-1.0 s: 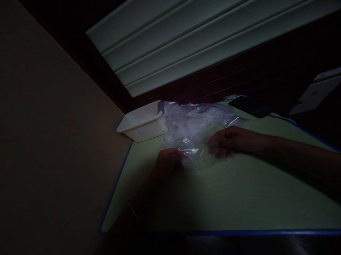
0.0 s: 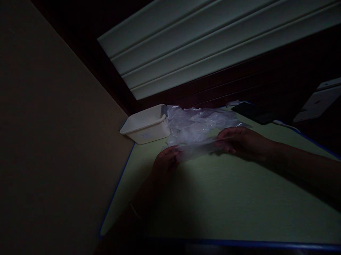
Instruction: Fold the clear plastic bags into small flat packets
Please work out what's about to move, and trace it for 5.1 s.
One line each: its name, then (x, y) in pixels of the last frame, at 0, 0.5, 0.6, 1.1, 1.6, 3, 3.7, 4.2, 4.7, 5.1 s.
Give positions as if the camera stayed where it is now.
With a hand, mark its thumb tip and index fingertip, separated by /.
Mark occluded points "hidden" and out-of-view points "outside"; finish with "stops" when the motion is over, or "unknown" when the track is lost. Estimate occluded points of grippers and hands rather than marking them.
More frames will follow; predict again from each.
clear plastic bag: (202, 148) (204, 157) (210, 167) (236, 195) (237, 197) (224, 179) (227, 183) (233, 189) (236, 193) (234, 190)
left hand: (180, 152)/(179, 149) (180, 154)/(182, 153) (185, 158)/(188, 158) (203, 172)/(205, 175) (203, 171)/(207, 164) (195, 157)/(194, 162) (198, 162)/(199, 163) (204, 170)/(201, 165) (207, 171)/(203, 166) (205, 168)/(203, 165)
right hand: (221, 138)/(220, 138) (226, 128)/(223, 132) (223, 131)/(220, 135) (210, 176)/(218, 182) (211, 179)/(221, 183) (208, 160)/(216, 164) (208, 166)/(216, 168) (206, 169)/(207, 170) (204, 167)/(208, 170) (205, 161)/(210, 165)

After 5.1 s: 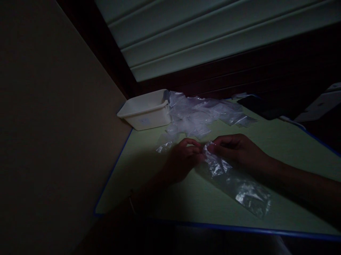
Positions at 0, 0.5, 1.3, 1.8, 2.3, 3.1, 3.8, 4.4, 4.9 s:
clear plastic bag: (233, 180) (230, 172) (219, 169) (201, 149) (210, 163) (209, 160) (215, 193) (208, 136) (209, 141)
left hand: (205, 157)/(203, 155) (210, 158)/(205, 159) (203, 152)/(200, 151) (184, 138)/(183, 138) (196, 147)/(193, 147) (200, 150)/(199, 158) (207, 181)/(206, 183) (186, 140)/(187, 142) (188, 141)/(186, 143)
right hand: (207, 150)/(210, 154) (212, 138)/(212, 145) (210, 142)/(210, 148) (215, 159)/(220, 166) (213, 155)/(212, 164) (211, 151)/(212, 159) (219, 176)/(223, 184) (220, 131)/(223, 139) (220, 137)/(224, 144)

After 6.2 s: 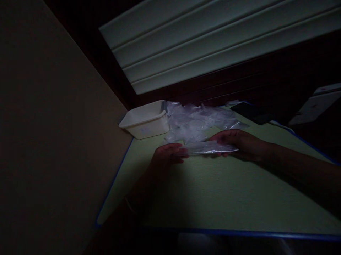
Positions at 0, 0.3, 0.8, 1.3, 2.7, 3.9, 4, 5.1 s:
clear plastic bag: (205, 148) (205, 148) (203, 150) (202, 151) (202, 167) (202, 176) stops
left hand: (180, 149)/(181, 146) (178, 150)/(181, 150) (178, 147)/(179, 145) (177, 142)/(179, 143) (207, 150)/(203, 148) (210, 148)/(207, 147) (210, 149)/(205, 149) (210, 148)/(208, 154)
right hand: (217, 142)/(210, 141) (220, 140)/(214, 142) (220, 142)/(213, 147) (219, 143)/(207, 136) (209, 147)/(214, 154) (210, 149)/(210, 156) (210, 148)/(209, 156) (210, 149)/(208, 155)

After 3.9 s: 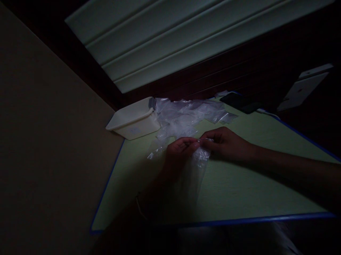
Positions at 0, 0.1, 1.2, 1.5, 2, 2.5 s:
left hand: (199, 144)/(197, 142) (199, 144)/(195, 144) (199, 143)/(198, 149) (199, 142)/(198, 152) (199, 145)/(199, 153) (201, 145)/(199, 155)

